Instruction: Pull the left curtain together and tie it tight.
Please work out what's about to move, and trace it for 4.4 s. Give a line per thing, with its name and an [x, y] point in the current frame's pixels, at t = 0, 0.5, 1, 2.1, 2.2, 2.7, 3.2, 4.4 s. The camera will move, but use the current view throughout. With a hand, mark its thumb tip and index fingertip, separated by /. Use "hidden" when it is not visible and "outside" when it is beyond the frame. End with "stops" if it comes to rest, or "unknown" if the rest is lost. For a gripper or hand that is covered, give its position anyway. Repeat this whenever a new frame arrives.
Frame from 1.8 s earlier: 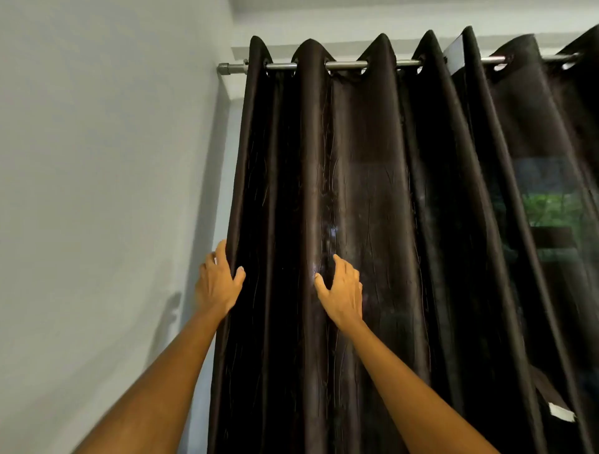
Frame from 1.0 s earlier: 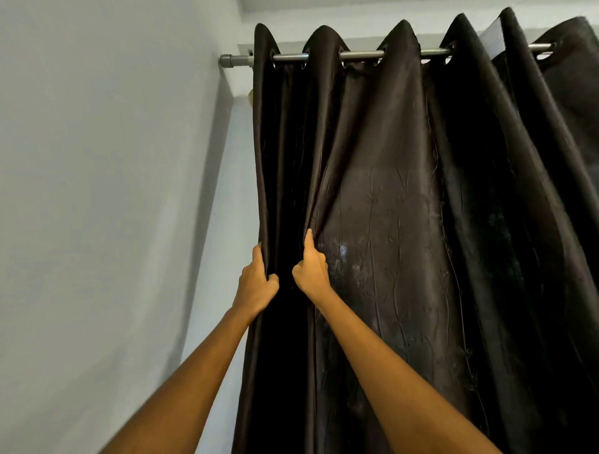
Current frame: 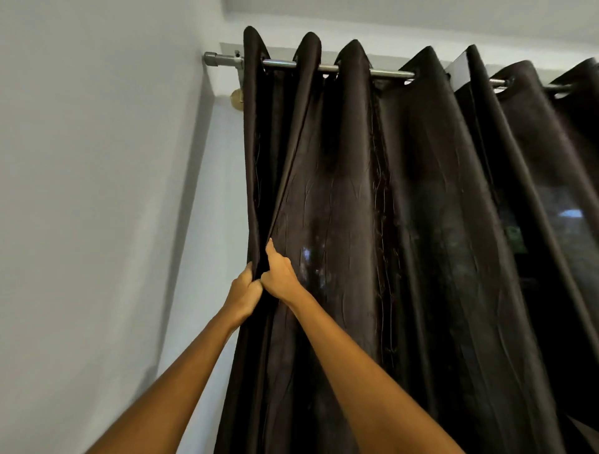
dark brown curtain panel: [351, 248] [379, 239] [379, 242] [374, 248] [373, 249] [388, 258] [400, 260] [424, 242]
left hand: [264, 273]/[262, 257] [327, 266]/[305, 256] [316, 291]/[305, 265] [295, 238]/[299, 246] [307, 242]/[306, 247] [318, 293]/[312, 262] [340, 294]/[335, 269] [376, 289]/[366, 265]
right hand: [269, 278]/[271, 239] [327, 263]/[323, 240] [364, 259]/[395, 234] [291, 245]/[315, 234] [299, 265]/[311, 257] [351, 262]/[361, 243] [353, 286]/[351, 272] [451, 256]/[459, 259]

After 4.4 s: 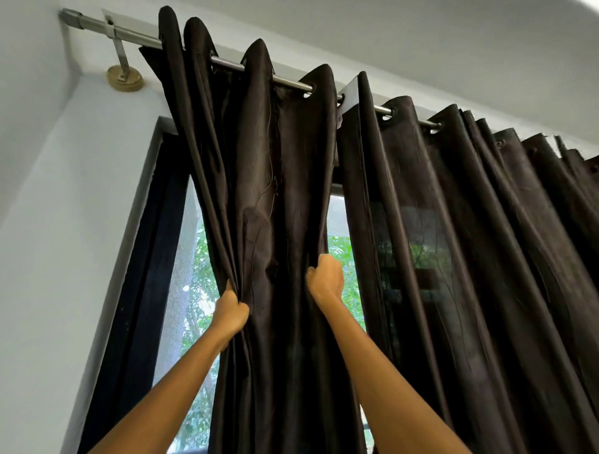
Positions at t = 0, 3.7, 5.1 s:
dark brown curtain panel: [276, 253] outside outside
left hand: [238, 304]/[235, 277] outside outside
right hand: [318, 269]/[320, 272] outside outside

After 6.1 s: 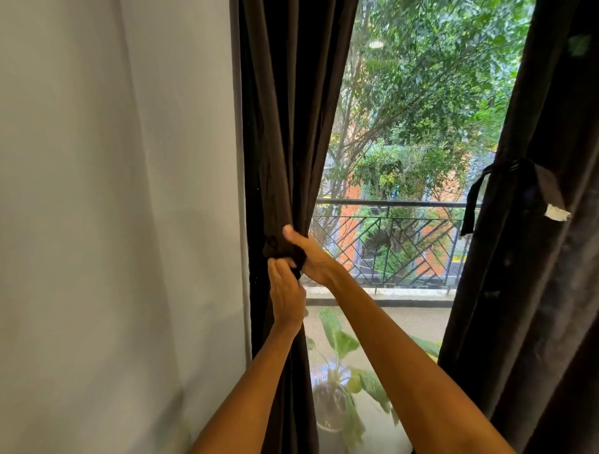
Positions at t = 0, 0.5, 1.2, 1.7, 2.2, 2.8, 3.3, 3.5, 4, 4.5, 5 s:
dark brown curtain panel: [290, 215] [290, 202] [278, 210] [283, 207] [280, 210] [276, 202] [316, 211] [313, 211] [310, 211] [298, 183] [273, 176]
dark fabric curtain tie strap: [284, 255] [290, 277] [271, 278] [274, 281] [267, 285] [320, 239] [301, 266] [297, 274] [284, 258] [306, 271] [290, 251]
left hand: [291, 271]/[292, 263] [292, 282]/[292, 274] [280, 280]/[275, 277] [284, 283]/[281, 279] [284, 283]/[268, 270] [284, 278]/[269, 259] [321, 277]/[290, 253] [287, 263]/[277, 249] [293, 255]/[294, 246] [313, 250]/[320, 246] [282, 250]/[291, 246]
right hand: [289, 220]/[273, 232] [282, 263]/[274, 265] [291, 252]/[278, 262] [284, 241]/[266, 253] [284, 251]/[273, 260] [311, 231]/[308, 237] [306, 239]/[308, 232] [304, 240]/[304, 235] [300, 238]/[302, 231] [289, 259]/[292, 250] [292, 259]/[288, 251]

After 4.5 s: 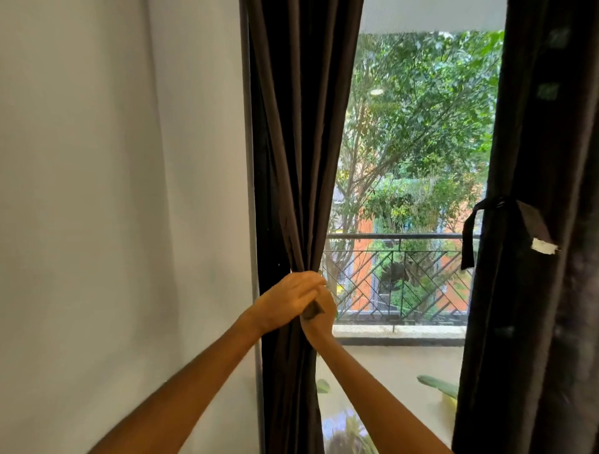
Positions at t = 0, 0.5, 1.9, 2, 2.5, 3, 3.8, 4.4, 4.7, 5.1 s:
dark brown curtain panel: [301, 225] [280, 219] [293, 226] [292, 225] [287, 225] [288, 226] [290, 220] [294, 224] [314, 210] [301, 188]
dark fabric curtain tie strap: [312, 307] [297, 288] [298, 281] [298, 280] [295, 282] [303, 281] [303, 285] [297, 291] [310, 286] [301, 274]
left hand: [317, 286]/[324, 282] [288, 287]/[297, 283] [302, 286]/[303, 269] [304, 287]/[301, 266] [299, 291]/[301, 269] [298, 296]/[301, 273] [294, 274]/[297, 266] [280, 279]/[279, 275] [277, 269]/[269, 260] [316, 282]/[305, 263]
right hand: [296, 296]/[298, 287] [298, 295]/[294, 287] [308, 270]/[308, 274] [311, 268]/[309, 276] [307, 265]/[305, 270] [302, 272]/[303, 281] [299, 297]/[311, 293] [316, 304]/[319, 306] [331, 303]/[338, 305] [297, 254]/[308, 265]

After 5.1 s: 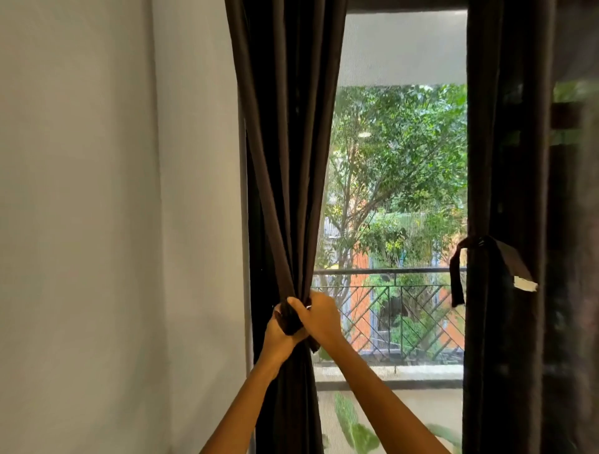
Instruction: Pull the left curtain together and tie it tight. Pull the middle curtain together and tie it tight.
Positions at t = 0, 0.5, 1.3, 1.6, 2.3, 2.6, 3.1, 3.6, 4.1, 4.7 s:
dark brown curtain panel: [293, 229] [293, 227] [288, 250] [300, 43] stops
dark brown curtain panel: [532, 234] [532, 234] [532, 234] [532, 234] [532, 234] outside outside outside outside outside
dark fabric curtain tie strap: [293, 318] [292, 328] [294, 332] [292, 332] hidden hidden hidden hidden hidden hidden
left hand: [309, 326]/[297, 307] [306, 333]/[296, 315] [310, 361]/[300, 357] [365, 349]/[367, 340] [511, 158]/[501, 147] [486, 151]/[502, 124] [496, 138]/[484, 129] [532, 134]/[553, 91] [516, 141]/[524, 118] [472, 141]/[491, 145]
right hand: [289, 297]/[300, 308] [293, 312]/[306, 312] [316, 344]/[327, 340] [388, 311]/[394, 312] [515, 180]/[550, 156] [513, 170]/[532, 140] [532, 157]/[531, 132] [586, 112]/[594, 88] [538, 116]/[525, 97] [478, 112]/[474, 86]

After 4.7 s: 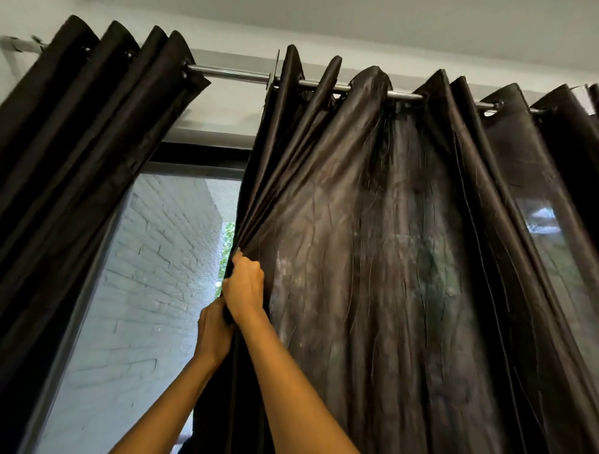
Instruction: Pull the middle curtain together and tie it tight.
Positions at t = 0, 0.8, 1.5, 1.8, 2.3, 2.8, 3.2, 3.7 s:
dark brown curtain panel: [342, 262] [383, 258] [378, 251] [353, 247] [305, 251] [328, 259] [330, 267] [319, 293]
left hand: [235, 309]/[240, 317] [333, 302]/[321, 292] [311, 312]/[325, 281] [298, 320]/[306, 287] [260, 310]/[266, 286] [366, 325]/[326, 289] [324, 320]/[313, 286] [338, 388]/[319, 366]
right hand: [236, 278]/[240, 252] [321, 285]/[323, 261] [376, 269]/[378, 268] [313, 264]/[318, 260] [272, 258]/[276, 256] [328, 280]/[322, 274] [331, 288]/[394, 264] [293, 338]/[312, 318]

